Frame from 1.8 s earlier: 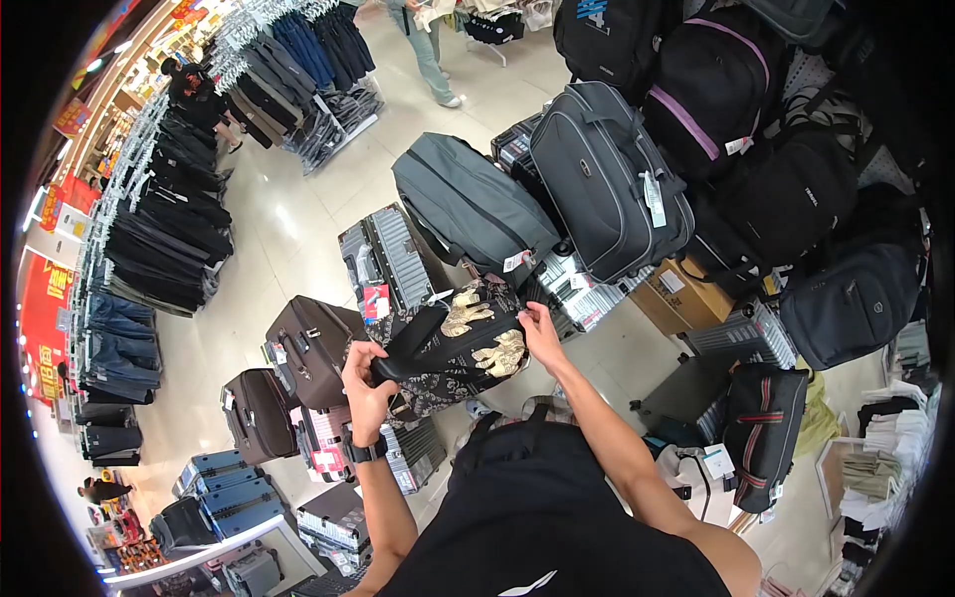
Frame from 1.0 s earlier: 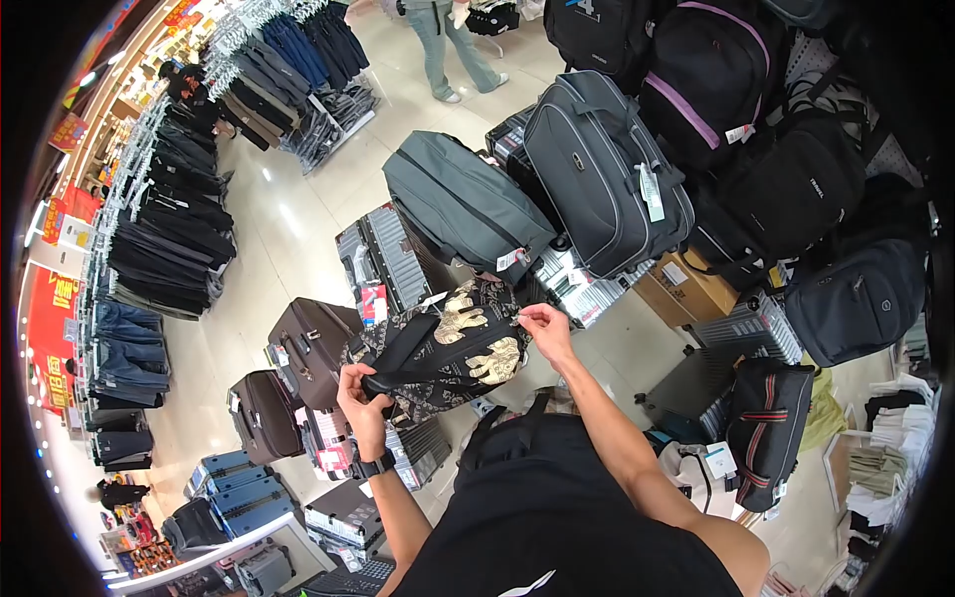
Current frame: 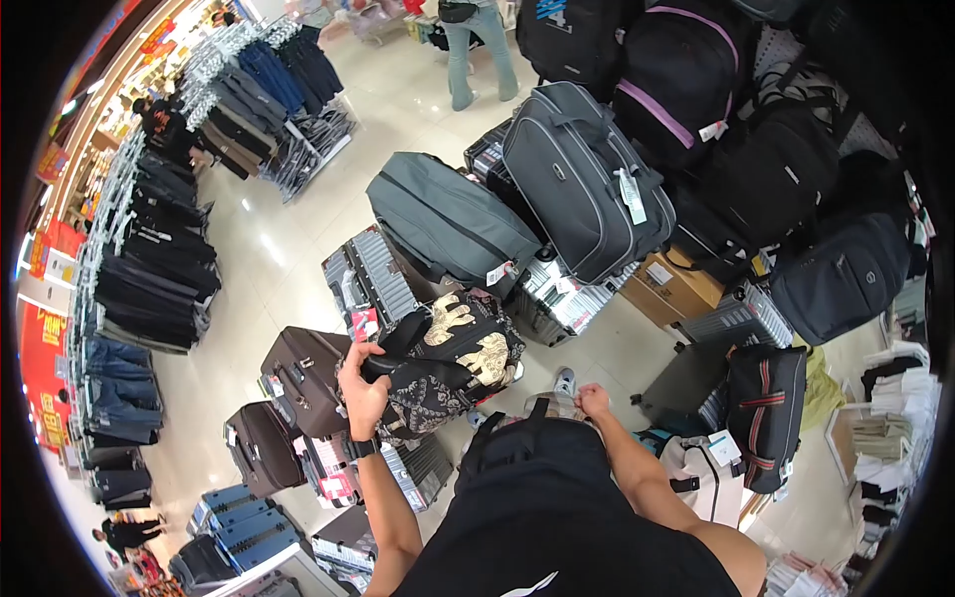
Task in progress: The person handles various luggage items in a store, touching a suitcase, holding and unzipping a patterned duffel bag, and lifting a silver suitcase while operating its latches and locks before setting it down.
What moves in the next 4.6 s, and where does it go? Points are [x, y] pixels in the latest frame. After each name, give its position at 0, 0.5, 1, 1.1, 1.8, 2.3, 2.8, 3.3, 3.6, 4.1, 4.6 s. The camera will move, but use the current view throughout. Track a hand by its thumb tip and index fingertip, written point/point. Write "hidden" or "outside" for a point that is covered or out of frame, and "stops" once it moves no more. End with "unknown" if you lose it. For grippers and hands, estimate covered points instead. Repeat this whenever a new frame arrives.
left hand: [383, 380]/[378, 355] [414, 374]/[412, 352] [419, 378]/[418, 344] [430, 381]/[426, 336] [624, 311]/[641, 268] [624, 280]/[643, 232] [625, 272]/[630, 238] [615, 275]/[625, 248] [617, 274]/[627, 247] [629, 273]/[631, 238] [645, 274]/[631, 235]
right hand: [579, 389]/[577, 386] [585, 440]/[587, 443] [603, 431]/[602, 432] [606, 426]/[605, 427] [651, 432]/[645, 434] [644, 444]/[641, 446] [671, 383]/[669, 385] [684, 323]/[682, 325] [684, 310]/[682, 312] [689, 297]/[687, 298] [688, 294]/[687, 296]

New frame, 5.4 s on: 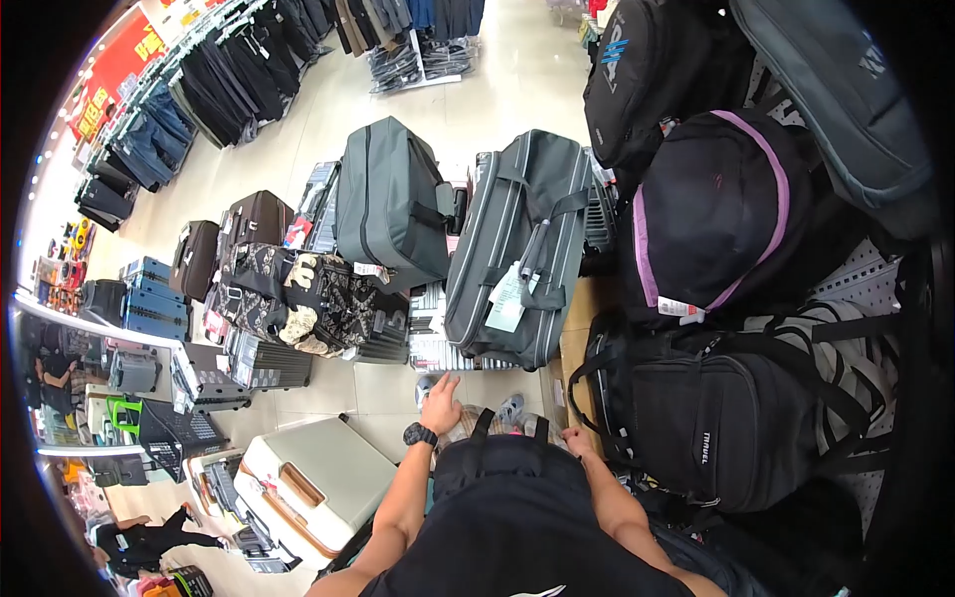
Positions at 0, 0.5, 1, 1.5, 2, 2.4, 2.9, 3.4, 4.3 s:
left hand: [456, 404]/[456, 376] [437, 403]/[434, 370] [425, 401]/[422, 363] [426, 374]/[410, 354] [422, 376]/[412, 361] [420, 372]/[410, 354] [416, 379]/[410, 350] [419, 372]/[411, 340] [423, 395]/[414, 373]
right hand: [564, 433]/[561, 433] [550, 441]/[548, 441] [529, 456]/[529, 456] [515, 454]/[516, 454] [512, 446]/[513, 445] [508, 440]/[509, 440] [506, 443]/[506, 442] [508, 446]/[507, 446] [530, 421]/[530, 422]

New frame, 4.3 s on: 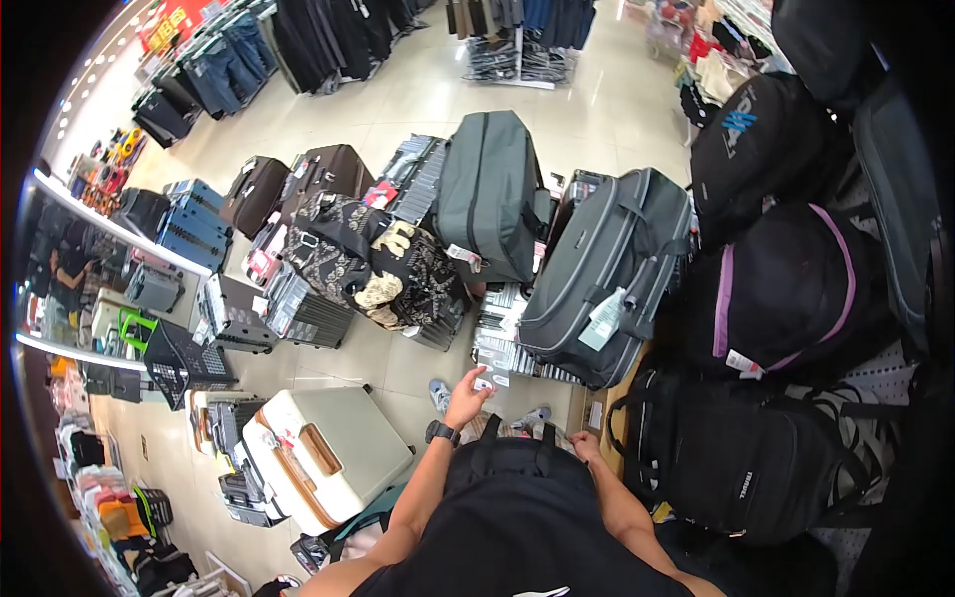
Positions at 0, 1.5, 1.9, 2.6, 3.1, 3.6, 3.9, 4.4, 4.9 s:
black elephant-patterned duffel bag: [366, 264] [341, 253] [336, 241] [340, 228] [324, 225] [316, 221] [313, 220] [315, 222] [331, 231]
left hand: [490, 390]/[484, 367] [351, 321]/[347, 287] [339, 311]/[312, 278] [341, 268]/[350, 249] [317, 283]/[315, 275] [303, 263]/[310, 238] [295, 242]/[297, 212] [277, 240]/[279, 226] [301, 211]/[301, 202]
right hand: [570, 436]/[569, 437] [487, 366]/[495, 358] [435, 299]/[443, 293] [410, 274]/[417, 267] [399, 260]/[403, 256] [355, 246]/[358, 244] [335, 238]/[338, 236] [315, 232]/[321, 232] [320, 242]/[328, 244]

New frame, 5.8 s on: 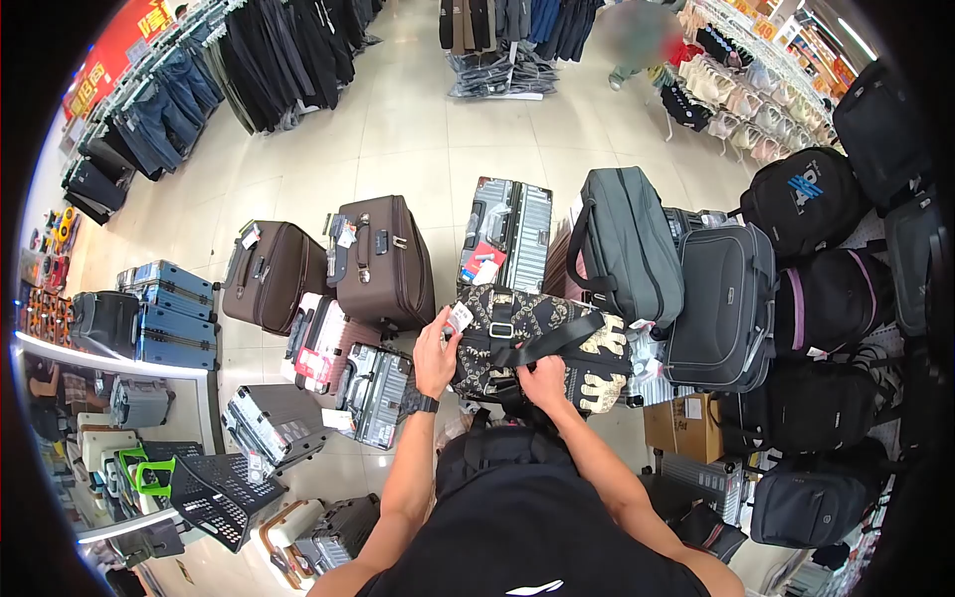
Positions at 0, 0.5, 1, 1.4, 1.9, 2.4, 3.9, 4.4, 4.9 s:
black elephant-patterned duffel bag: [537, 348] [543, 356] [549, 355] [551, 355] [562, 348] [564, 346] [586, 335] [570, 340] [560, 342]
left hand: [458, 335]/[446, 307] [459, 344]/[448, 317] [478, 360]/[470, 327] [507, 378]/[496, 336] [510, 360]/[496, 322] [511, 353]/[496, 315] [642, 370]/[641, 361] [613, 361]/[611, 356] [520, 342]/[517, 340]
right hand: [517, 359]/[520, 351] [518, 371]/[520, 358] [522, 376]/[521, 362] [541, 379]/[539, 363] [621, 368]/[620, 356] [629, 368]/[631, 356] [643, 372]/[642, 346] [628, 370]/[632, 353] [620, 370]/[627, 354]

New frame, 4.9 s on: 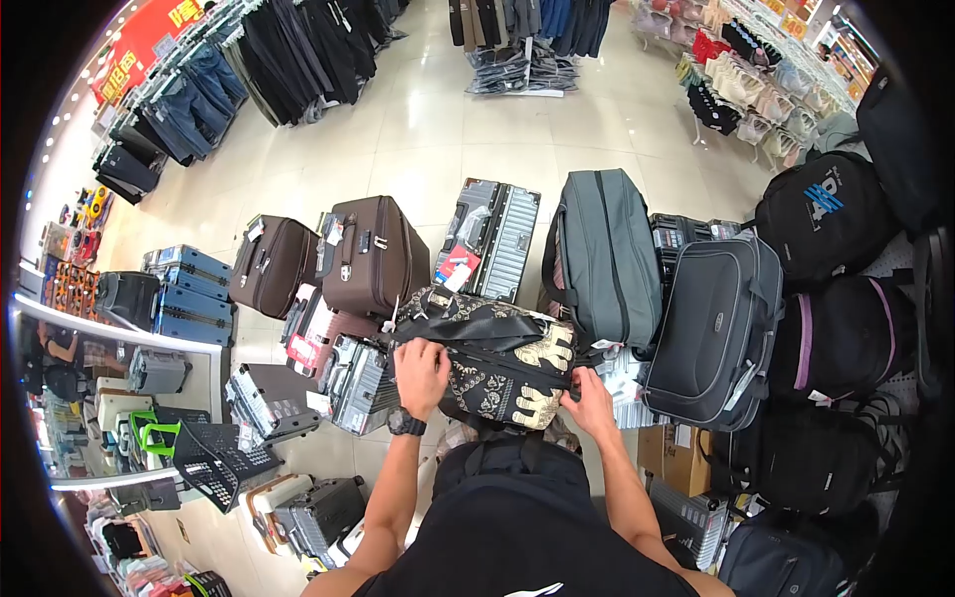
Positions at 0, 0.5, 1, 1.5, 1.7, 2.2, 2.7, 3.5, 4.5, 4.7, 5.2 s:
black elephant-patterned duffel bag: [485, 358] [477, 355] [468, 362] [480, 353] [482, 354] [484, 356] [485, 357] [481, 353] [473, 354] [474, 354] [463, 356]
left hand: [445, 353]/[441, 351] [394, 341]/[391, 342] [395, 344]/[392, 340] [396, 337]/[393, 332] [395, 336]/[392, 332] [395, 340]/[391, 337] [396, 338]/[392, 335] [414, 360]/[398, 328] [409, 351]/[393, 338] [407, 355]/[392, 340] [410, 359]/[392, 336]
right hand: [564, 393]/[575, 377] [530, 386]/[531, 373] [520, 304]/[527, 282] [463, 348]/[456, 320] [450, 343]/[446, 307] [471, 340]/[473, 308] [500, 353]/[511, 322] [503, 319]/[511, 309] [412, 349]/[413, 330] [398, 349]/[408, 334] [395, 345]/[407, 339]

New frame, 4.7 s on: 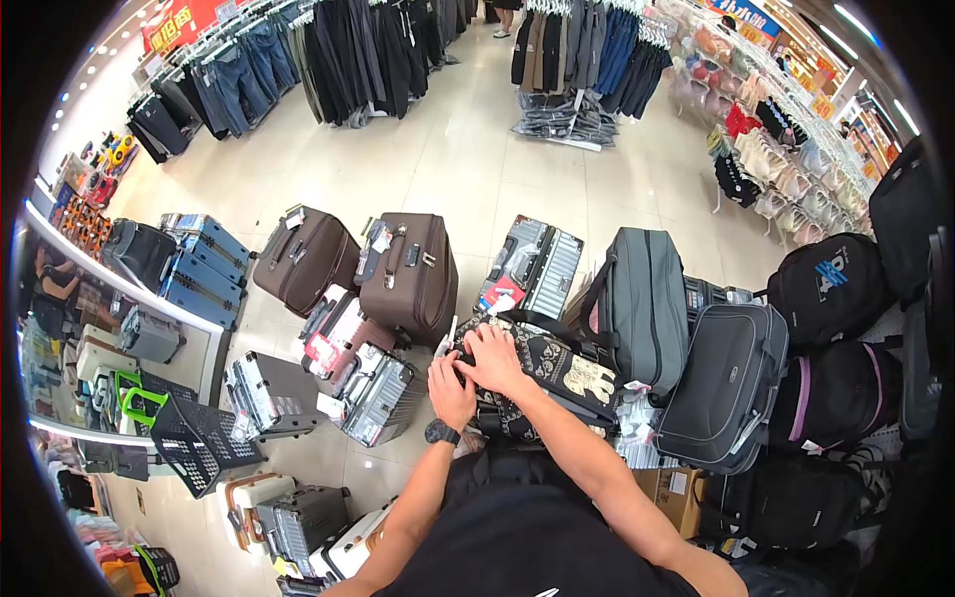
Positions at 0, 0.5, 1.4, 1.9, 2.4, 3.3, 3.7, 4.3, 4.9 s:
black elephant-patterned duffel bag: [533, 378] [523, 378] [541, 381] [545, 384] [546, 386] [541, 377] [517, 376] [494, 374] [500, 387]
left hand: [465, 371]/[455, 353] [467, 375]/[456, 350] [465, 366]/[464, 355] [463, 358]/[463, 350] [463, 356]/[463, 349] [461, 356]/[462, 350] [458, 357]/[458, 350] [455, 364]/[449, 348] [393, 499]/[384, 489]
right hand: [459, 364]/[471, 350] [456, 359]/[468, 355] [488, 366]/[493, 369] [533, 386]/[536, 387] [621, 428]/[621, 432] [531, 413]/[543, 378] [519, 411]/[534, 374] [516, 410]/[531, 372] [521, 403]/[534, 368]

